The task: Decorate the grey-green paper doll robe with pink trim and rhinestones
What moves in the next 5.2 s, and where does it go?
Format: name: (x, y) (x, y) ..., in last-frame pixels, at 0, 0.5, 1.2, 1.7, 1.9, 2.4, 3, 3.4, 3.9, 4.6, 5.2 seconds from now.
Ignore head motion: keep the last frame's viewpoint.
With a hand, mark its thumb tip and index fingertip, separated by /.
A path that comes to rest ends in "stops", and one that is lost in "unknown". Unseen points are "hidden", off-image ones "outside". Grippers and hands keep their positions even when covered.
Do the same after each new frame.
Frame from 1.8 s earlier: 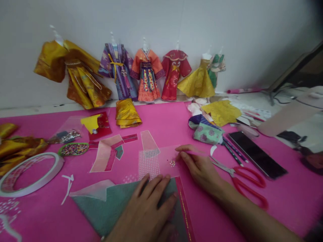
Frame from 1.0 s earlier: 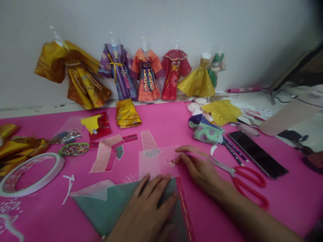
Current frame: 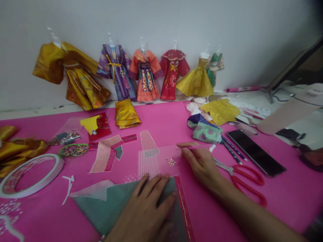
pink rhinestone picker pen: (195, 147) (186, 150) (185, 150) (186, 150) (186, 150) (194, 171) (193, 174) (193, 174) (193, 174) (193, 174) (199, 160)
right hand: (184, 149)/(178, 150) (178, 153)/(175, 157) (178, 153)/(174, 157) (179, 152)/(175, 156) (180, 152)/(176, 156) (184, 177)/(183, 187) (185, 181)/(182, 187) (184, 181)/(182, 187) (184, 180)/(181, 186) (184, 181)/(181, 187) (195, 159)/(191, 169)

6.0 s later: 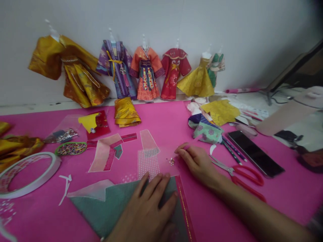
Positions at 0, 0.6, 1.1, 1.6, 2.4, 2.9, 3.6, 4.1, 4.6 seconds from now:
pink rhinestone picker pen: (186, 148) (183, 150) (183, 150) (183, 150) (191, 158) (191, 170) stops
right hand: (180, 150)/(176, 154) (177, 153)/(174, 159) (177, 153)/(174, 159) (178, 152)/(175, 158) (185, 162)/(183, 171) (184, 176)/(184, 184) (183, 177)/(182, 185) stops

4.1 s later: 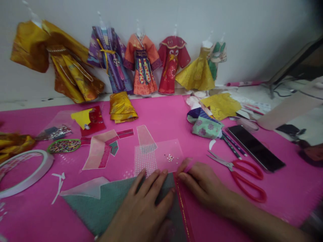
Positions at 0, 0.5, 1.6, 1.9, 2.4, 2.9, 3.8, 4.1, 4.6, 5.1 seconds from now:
pink rhinestone picker pen: (188, 167) (188, 167) (198, 149) (199, 140) (183, 146) (185, 151) stops
right hand: (181, 175)/(180, 181) (180, 175)/(179, 181) (191, 151)/(186, 157) (188, 146)/(183, 152) (177, 148)/(173, 154) (177, 154)/(172, 164) (178, 150)/(171, 156) (177, 151)/(171, 158) (179, 150)/(173, 158) (177, 151)/(172, 160)

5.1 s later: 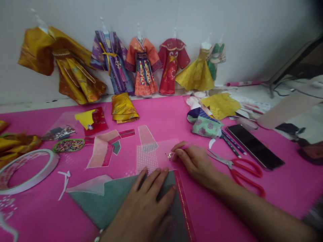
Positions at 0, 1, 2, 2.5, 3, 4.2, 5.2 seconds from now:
pink rhinestone picker pen: (185, 148) (180, 151) (180, 151) (187, 154) (188, 164) stops
right hand: (177, 150)/(173, 159) (174, 155)/(173, 160) (174, 154)/(173, 160) (179, 160)/(179, 168) (180, 170)/(183, 179) (180, 170)/(180, 179) (180, 170)/(179, 179)

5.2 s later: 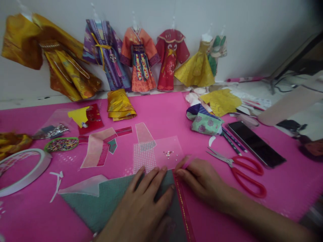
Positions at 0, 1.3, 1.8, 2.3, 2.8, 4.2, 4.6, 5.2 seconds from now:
pink rhinestone picker pen: (186, 164) (196, 150) (190, 164) (191, 159) (192, 158) (196, 151) (188, 146) (190, 153)
right hand: (178, 170)/(178, 178) (188, 151)/(180, 150) (180, 158)/(171, 156) (179, 154)/(173, 154) (179, 152)/(173, 153) (183, 147)/(178, 150) (179, 149)/(174, 156) (177, 155)/(171, 156)

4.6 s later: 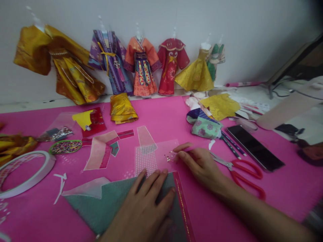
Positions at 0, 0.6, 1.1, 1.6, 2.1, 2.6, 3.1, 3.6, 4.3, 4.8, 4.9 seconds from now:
pink rhinestone picker pen: (188, 149) (191, 156) (186, 150) (182, 152) (182, 152) (182, 151) (184, 151) (187, 163) (185, 165) stops
right hand: (180, 152)/(175, 159) (178, 158)/(172, 159) (180, 152)/(176, 155) (175, 156)/(174, 159) (175, 156)/(174, 159) (175, 156)/(173, 160) (177, 155)/(175, 159) (179, 169)/(180, 177) (177, 171)/(178, 178) stops

